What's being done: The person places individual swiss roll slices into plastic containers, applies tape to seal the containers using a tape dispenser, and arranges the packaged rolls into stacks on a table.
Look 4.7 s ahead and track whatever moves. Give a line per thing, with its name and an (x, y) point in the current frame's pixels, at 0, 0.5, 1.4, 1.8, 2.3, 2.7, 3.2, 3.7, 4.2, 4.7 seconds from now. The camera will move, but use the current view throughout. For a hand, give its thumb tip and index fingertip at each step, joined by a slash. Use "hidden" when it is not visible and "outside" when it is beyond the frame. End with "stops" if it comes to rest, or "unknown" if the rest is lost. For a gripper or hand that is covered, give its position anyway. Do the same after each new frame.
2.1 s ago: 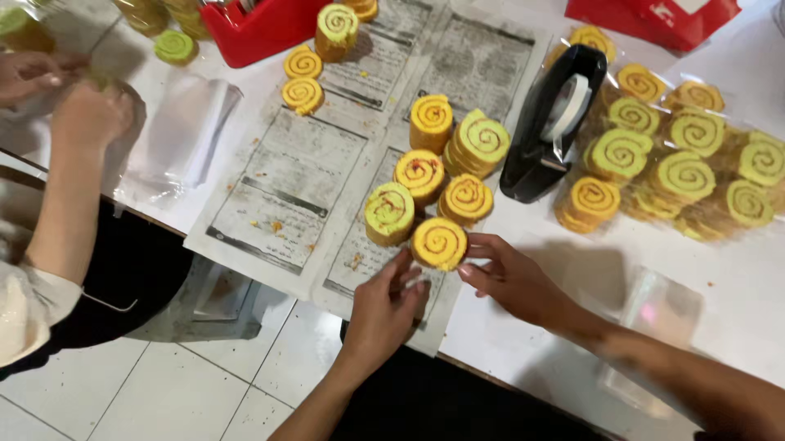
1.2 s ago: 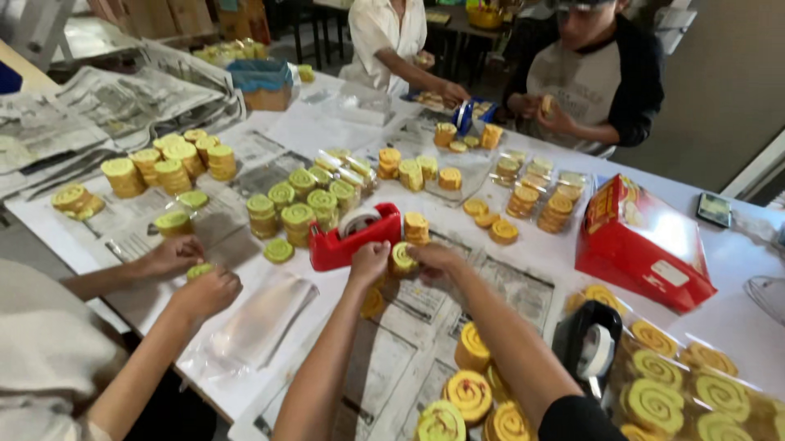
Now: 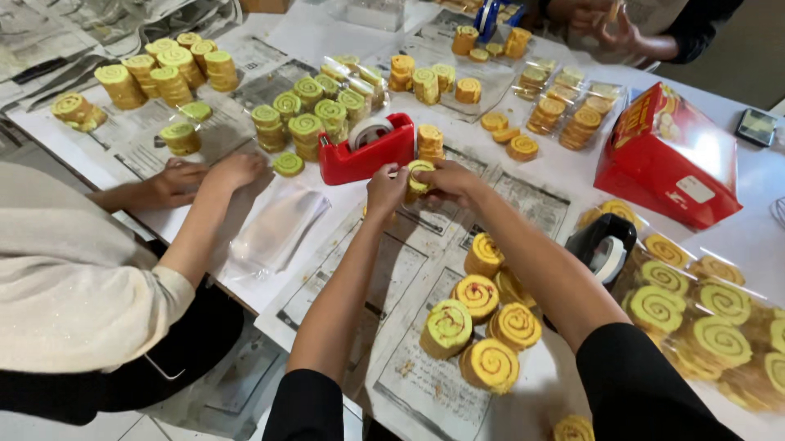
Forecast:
green-topped stack of swiss roll slices: (420, 179) (419, 191) (425, 370) (426, 387) (425, 391) (423, 387) (428, 387) (435, 387) stops
left hand: (406, 168)/(399, 168) (404, 178)/(400, 184) (450, 405)/(403, 362) (437, 409)/(400, 373) (439, 417)/(404, 370) (440, 411)/(405, 369) (443, 408)/(406, 364) (439, 416)/(388, 337) (443, 179)/(428, 154) (456, 177)/(432, 145)
right hand: (413, 175)/(424, 170) (410, 180)/(424, 178) (421, 387)/(420, 352) (430, 418)/(417, 361) (455, 398)/(408, 369) (453, 386)/(408, 363) (456, 388)/(394, 364) (463, 381)/(419, 320) (461, 179)/(458, 155) (455, 133)/(453, 146)

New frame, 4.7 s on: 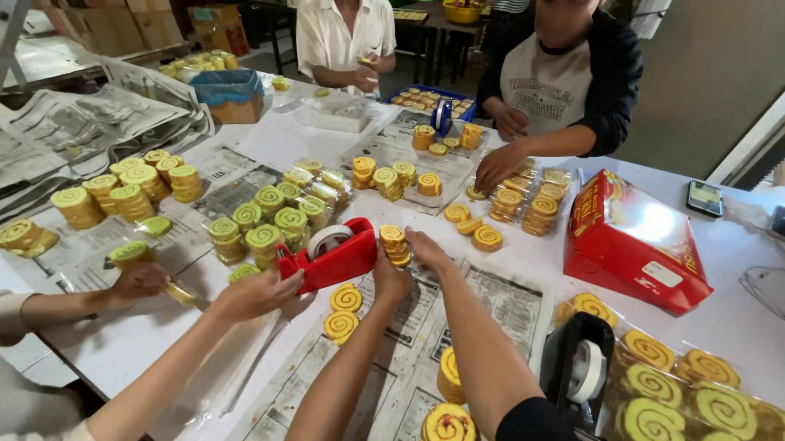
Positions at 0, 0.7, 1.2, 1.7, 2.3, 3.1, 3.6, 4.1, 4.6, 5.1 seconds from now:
stack of yellow swiss roll slices: (395, 245) (397, 245) (428, 404) outside outside stops
left hand: (410, 269)/(385, 239) (404, 271)/(386, 238) outside/(399, 412) outside outside outside outside outside outside outside
right hand: (407, 226)/(409, 235) (404, 232)/(406, 238) outside/(443, 398) outside outside outside outside outside outside outside

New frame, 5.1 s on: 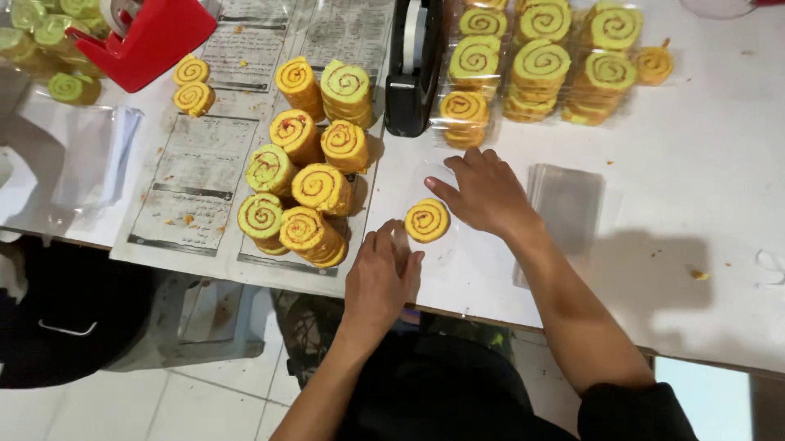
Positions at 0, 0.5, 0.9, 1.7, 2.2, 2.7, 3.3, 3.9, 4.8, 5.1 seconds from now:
single yellow swiss roll slice: (427, 220) (421, 221) (440, 217) (499, 157) (498, 173) (501, 185) (504, 179) (500, 169) (493, 180) (480, 161)
clear plastic wrapper: (427, 216) (419, 223) (441, 219) (498, 163) (498, 177) (496, 190) (498, 184) (496, 174) (492, 181) (480, 165)
left hand: (422, 252)/(396, 223) (418, 251)/(392, 213) (433, 257)/(392, 189) (490, 135)/(502, 128) (478, 151)/(491, 139) (469, 142)/(492, 142) (469, 141)/(494, 143) (471, 142)/(488, 133) (471, 145)/(491, 142) (456, 135)/(471, 130)
right hand: (436, 182)/(449, 161) (423, 228)/(424, 177) (437, 219)/(428, 150) (520, 150)/(510, 135) (508, 174)/(504, 117) (493, 188)/(499, 116) (507, 185)/(507, 118) (494, 186)/(515, 103) (524, 149)/(513, 134) (516, 173)/(534, 96)

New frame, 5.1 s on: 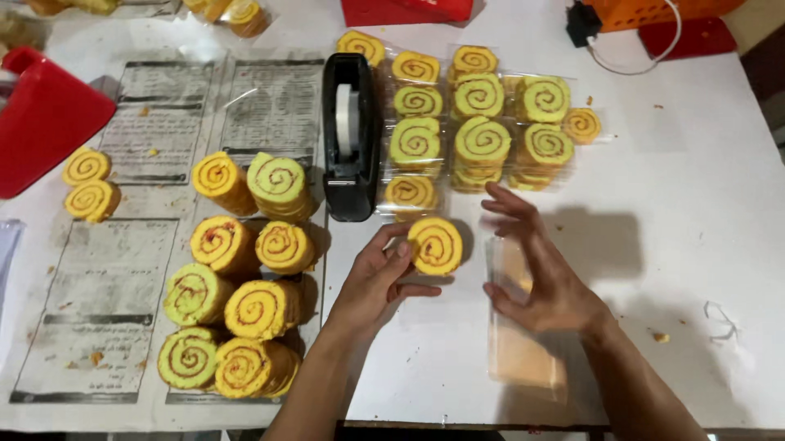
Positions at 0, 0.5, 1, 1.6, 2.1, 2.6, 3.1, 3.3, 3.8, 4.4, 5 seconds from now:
single yellow swiss roll slice: (434, 245) (445, 250) (441, 255) (447, 267) (446, 268) (444, 261) (450, 259) (449, 259) (446, 255) (441, 248) (438, 247)
clear plastic wrapper: (434, 247) (439, 251) (438, 257) (445, 267) (444, 268) (440, 261) (446, 259) (447, 259) (443, 254) (439, 248) (438, 247)
left hand: (407, 241)/(422, 225) (408, 241)/(427, 229) (439, 271)/(430, 233) (444, 282)/(439, 243) (444, 279)/(441, 242) (446, 268)/(438, 235) (451, 275)/(443, 235) (449, 273)/(443, 234) (442, 270)/(438, 233) (438, 266)/(430, 225) (432, 261)/(422, 224)
right hand: (477, 279)/(485, 204) (461, 264)/(467, 265) (451, 267)/(487, 209) (458, 273)/(459, 236) (451, 271)/(451, 255) (456, 262)/(455, 264) (466, 261)/(463, 265) (464, 264)/(461, 265) (462, 265)/(456, 265) (454, 272)/(450, 257) (461, 277)/(486, 221)

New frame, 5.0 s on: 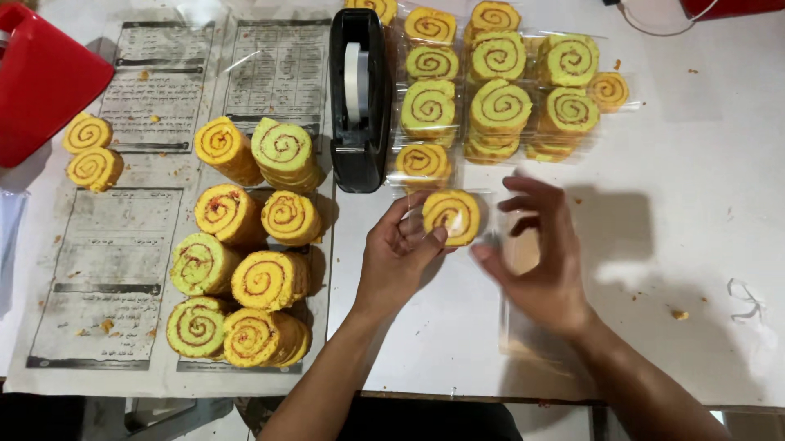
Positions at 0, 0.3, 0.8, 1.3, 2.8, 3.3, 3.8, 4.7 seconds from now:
single yellow swiss roll slice: (451, 217) (460, 226) (468, 223) (464, 222) (484, 207) (484, 207) (479, 210) (471, 217)
clear plastic wrapper: (451, 217) (460, 226) (468, 224) (464, 223) (484, 208) (484, 208) (479, 211) (471, 218)
left hand: (446, 231)/(435, 193) (459, 239)/(446, 196) (438, 219)/(430, 222) (433, 224)/(429, 224) (354, 129)/(345, 142) (353, 139)/(339, 168) (356, 169)/(363, 184) (449, 245)/(446, 242)
right hand: (476, 247)/(505, 187) (477, 232)/(468, 211) (478, 226)/(474, 204) (476, 228)/(472, 204) (498, 216)/(494, 191) (497, 214)/(493, 190) (494, 217)/(490, 193) (483, 225)/(486, 200)

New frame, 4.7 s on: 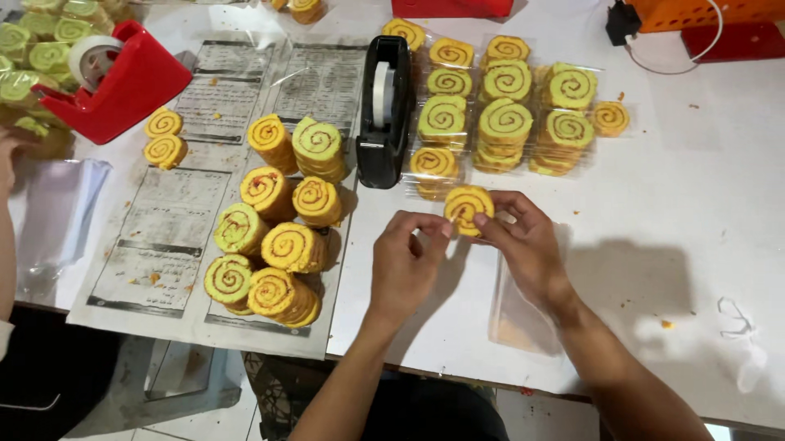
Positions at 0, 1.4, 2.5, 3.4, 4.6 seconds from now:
single yellow swiss roll slice: (469, 209) (465, 220) (449, 230) (651, 109) (616, 111)
clear plastic wrapper: (469, 211) (465, 221) (452, 230) (651, 109) (616, 112)
left hand: (445, 227)/(443, 226) (458, 263)/(450, 215) (449, 256)/(419, 197) (520, 271)/(532, 249) (501, 265)/(509, 240)
right hand: (478, 216)/(483, 198) (476, 223)/(473, 205) (467, 243)/(466, 207) (679, 109)/(691, 97) (633, 130)/(652, 80)

